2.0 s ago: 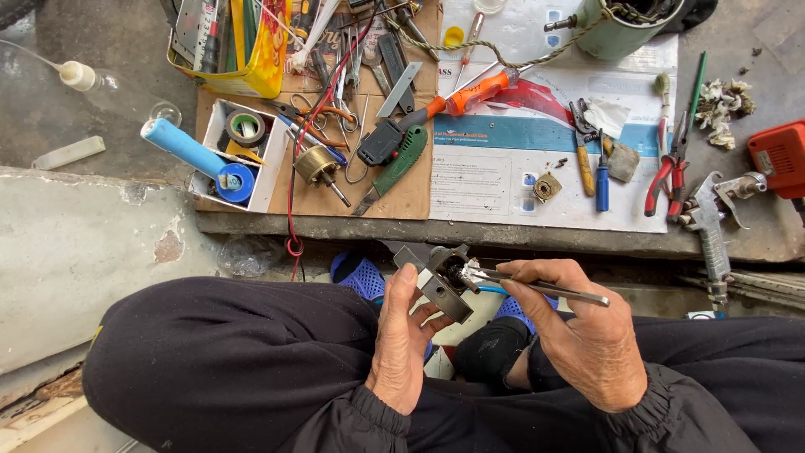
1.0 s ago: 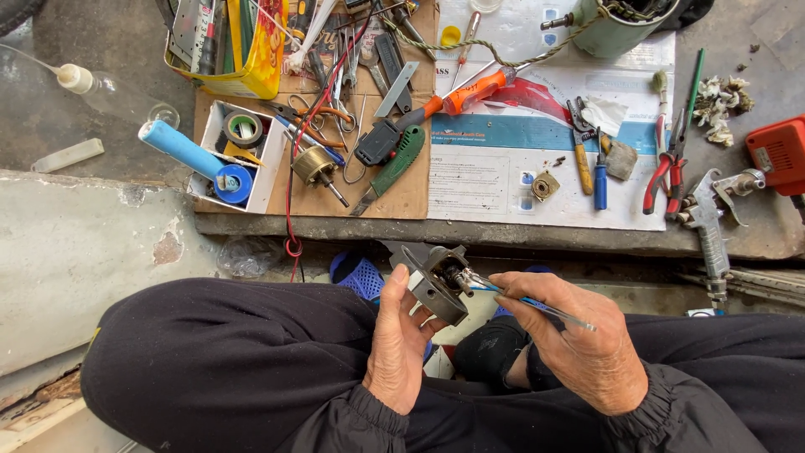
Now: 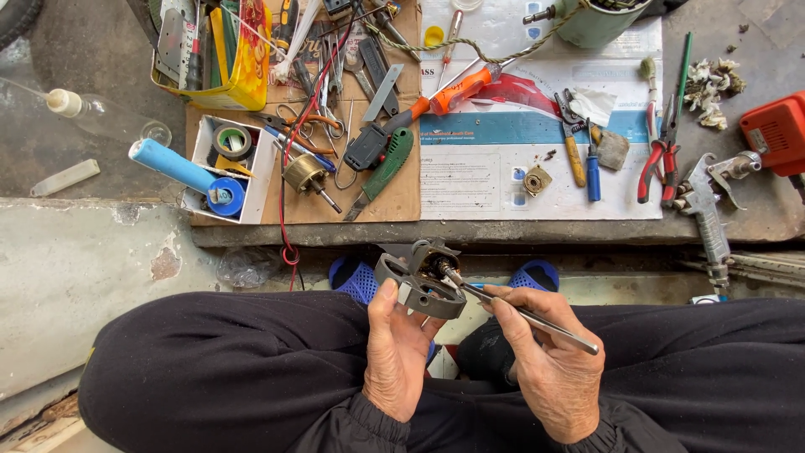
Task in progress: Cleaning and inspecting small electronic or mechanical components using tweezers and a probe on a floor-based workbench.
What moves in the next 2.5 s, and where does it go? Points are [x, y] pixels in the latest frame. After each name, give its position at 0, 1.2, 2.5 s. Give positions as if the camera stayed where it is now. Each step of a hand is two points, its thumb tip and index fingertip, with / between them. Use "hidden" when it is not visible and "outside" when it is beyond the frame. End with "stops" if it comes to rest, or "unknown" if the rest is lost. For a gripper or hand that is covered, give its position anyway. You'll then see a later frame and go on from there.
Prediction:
long steel tweezers: [528, 317] [546, 325] [513, 325]
right hand: [495, 315]/[503, 300] [522, 319]/[527, 303] [480, 322]/[485, 304]

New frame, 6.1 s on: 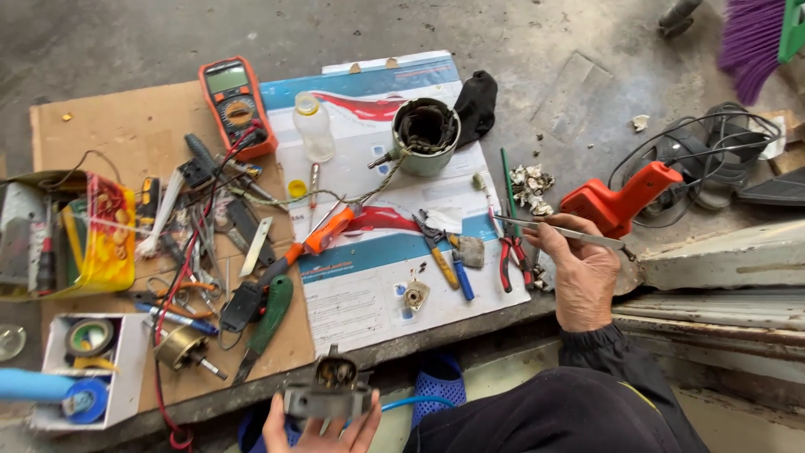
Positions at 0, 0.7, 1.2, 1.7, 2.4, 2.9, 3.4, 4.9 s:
grey metal motor end housing with gearbox: [330, 390] [222, 423] [284, 358] [295, 343] [314, 400] stops
long steel tweezers: [561, 232] [511, 205] [460, 188] [457, 191] [492, 274] [490, 284] [479, 261] [434, 289]
white tissue piece: [443, 221] [443, 221] [443, 221] [442, 210] [434, 289] [436, 307] [443, 313] [398, 287]
left hand: [273, 393]/[326, 387] [255, 388]/[303, 354] [291, 333]/[305, 340] [300, 291]/[284, 321] [339, 297]/[310, 286] [426, 276]/[415, 262] [429, 273]/[423, 268] [386, 264]/[381, 256]
right hand: [544, 230]/[551, 218] [504, 182]/[491, 197] [449, 205]/[450, 188] [451, 206]/[454, 200] [448, 263]/[453, 256] [444, 272]/[447, 263] [438, 263]/[438, 265] [410, 284]/[400, 283]

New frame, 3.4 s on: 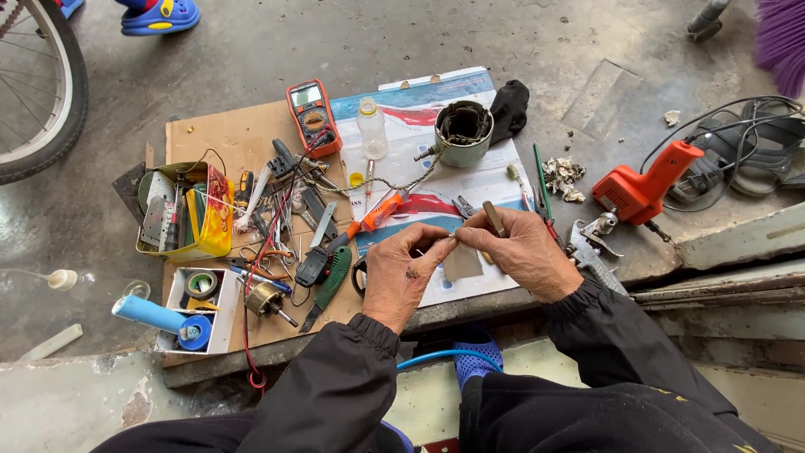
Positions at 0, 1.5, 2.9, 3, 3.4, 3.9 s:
long steel tweezers: [499, 230] [460, 257] [446, 219] [452, 211] [515, 187] [489, 186]
white tissue piece: [460, 257] [421, 235] [365, 223] [369, 229] [403, 237] hidden
left hand: [453, 239]/[448, 237] [416, 232]/[413, 231] [386, 238]/[387, 237] [392, 245]/[392, 242] [417, 252]/[414, 242] [411, 229]/[415, 210]
right hand: [462, 232]/[463, 235] [438, 253]/[429, 252] [440, 224]/[435, 211] [444, 216]/[441, 205] [494, 196]/[491, 200] [482, 195]/[488, 180]

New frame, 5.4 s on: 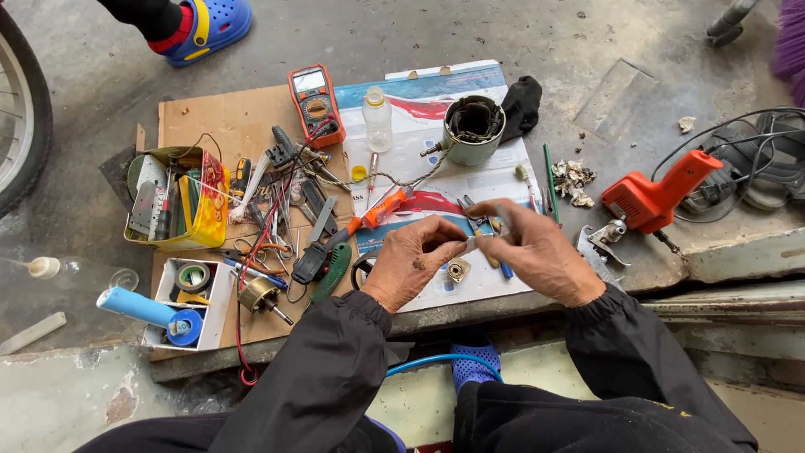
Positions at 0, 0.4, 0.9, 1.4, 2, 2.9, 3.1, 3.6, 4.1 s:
long steel tweezers: [498, 228] [496, 236] [513, 268] [492, 236] [475, 237] [607, 159] [666, 198] [425, 356] [412, 365]
white tissue piece: [468, 244] [467, 246] [459, 249] [472, 242] [458, 235] [384, 246] [389, 270] [342, 324] [338, 330]
left hand: [462, 249]/[463, 236] [464, 255]/[459, 230] [468, 260]/[470, 239] [456, 251]/[459, 237] [455, 237]/[455, 235] [383, 257]/[382, 245] [385, 280]/[387, 270] [334, 339]/[337, 322] [326, 341]/[336, 330]
right hand: [481, 243]/[475, 216] [473, 250]/[467, 248] [478, 247]/[476, 248] [470, 256]/[465, 230] [464, 235]/[464, 233] [644, 107]/[583, 153] [744, 174]/[689, 174] [404, 372]/[405, 343] [392, 381]/[389, 356]

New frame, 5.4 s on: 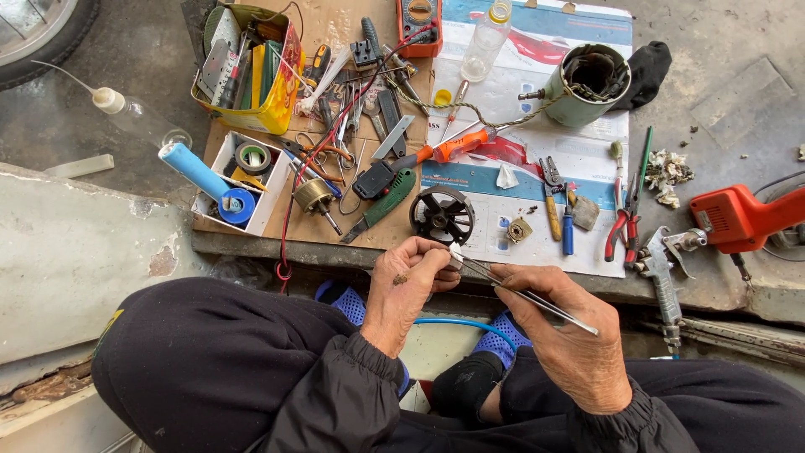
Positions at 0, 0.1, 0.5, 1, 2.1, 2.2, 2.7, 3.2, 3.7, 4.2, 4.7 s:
grey metal motor end housing with gearbox: [441, 216] [441, 216] [441, 216] [453, 217] [449, 276] [447, 278] [440, 275] [427, 273] [415, 270] [420, 268] [430, 272]
long steel tweezers: [528, 296] [527, 295] [527, 294] [620, 276] [621, 320] [614, 325] [570, 327] [544, 332] [528, 314] [490, 288] [474, 282]
white tissue piece: [454, 255] [454, 256] [454, 254] [540, 228] [501, 272] [489, 277] [465, 284] [454, 284] [447, 282] [449, 276] [458, 279]
left hand: [444, 257]/[450, 256] [444, 258]/[449, 257] [445, 256]/[446, 253] [491, 232]/[426, 197] [462, 294]/[422, 235] [463, 300]/[419, 238] [463, 308]/[413, 239] [446, 302]/[402, 236] [447, 295]/[387, 237] [448, 292]/[394, 231] [463, 305]/[405, 233]
right hand: [501, 302]/[502, 281] [500, 301]/[503, 277] [502, 300]/[511, 281] [590, 271]/[607, 260] [596, 314]/[615, 304] [580, 321]/[603, 311] [534, 327]/[557, 314] [509, 330]/[516, 311] [536, 350]/[510, 304] [535, 318]/[497, 278] [510, 305]/[485, 267]

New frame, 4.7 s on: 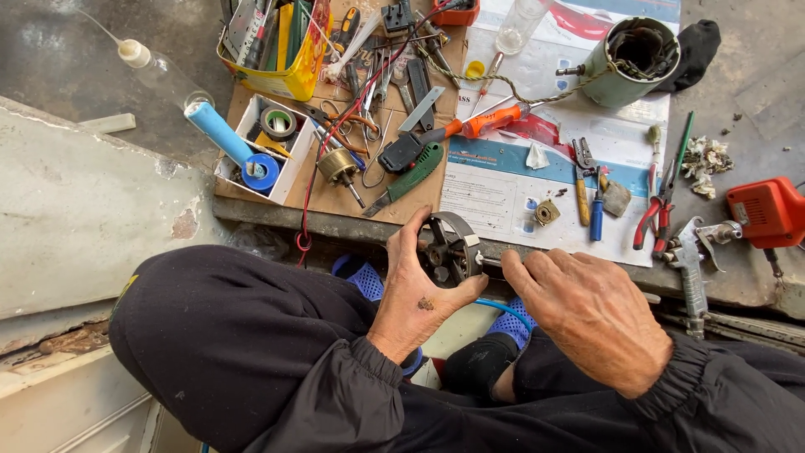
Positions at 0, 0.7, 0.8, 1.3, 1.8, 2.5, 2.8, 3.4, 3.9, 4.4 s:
grey metal motor end housing with gearbox: [449, 249] [449, 251] [445, 249] [449, 253] [452, 256] [453, 259] [452, 258] [453, 260] [453, 255] [475, 249]
long steel tweezers: [496, 262] [503, 266] [491, 260] [495, 264] [491, 267] [496, 273] [492, 272] [495, 278] [550, 301] [558, 239]
white tissue piece: [479, 258] [481, 258] [478, 255] [480, 260] hidden hidden hidden hidden [507, 274] [545, 229]
left hand: [482, 285]/[426, 208] [479, 283]/[425, 209] [477, 282]/[423, 210] [482, 282]/[431, 209] [480, 284]/[434, 215] [480, 289]/[439, 215] [483, 288]/[436, 218] [480, 291]/[438, 216] [486, 282]/[430, 207] [493, 267]/[446, 213]
right hand: [531, 287]/[509, 247] [516, 277]/[507, 253] [517, 278]/[504, 252] [511, 265]/[501, 270] [513, 277]/[502, 266] [511, 274]/[499, 283] [512, 282]/[501, 272] [503, 273]/[500, 289] [533, 281]/[523, 298] [563, 249]/[568, 239]

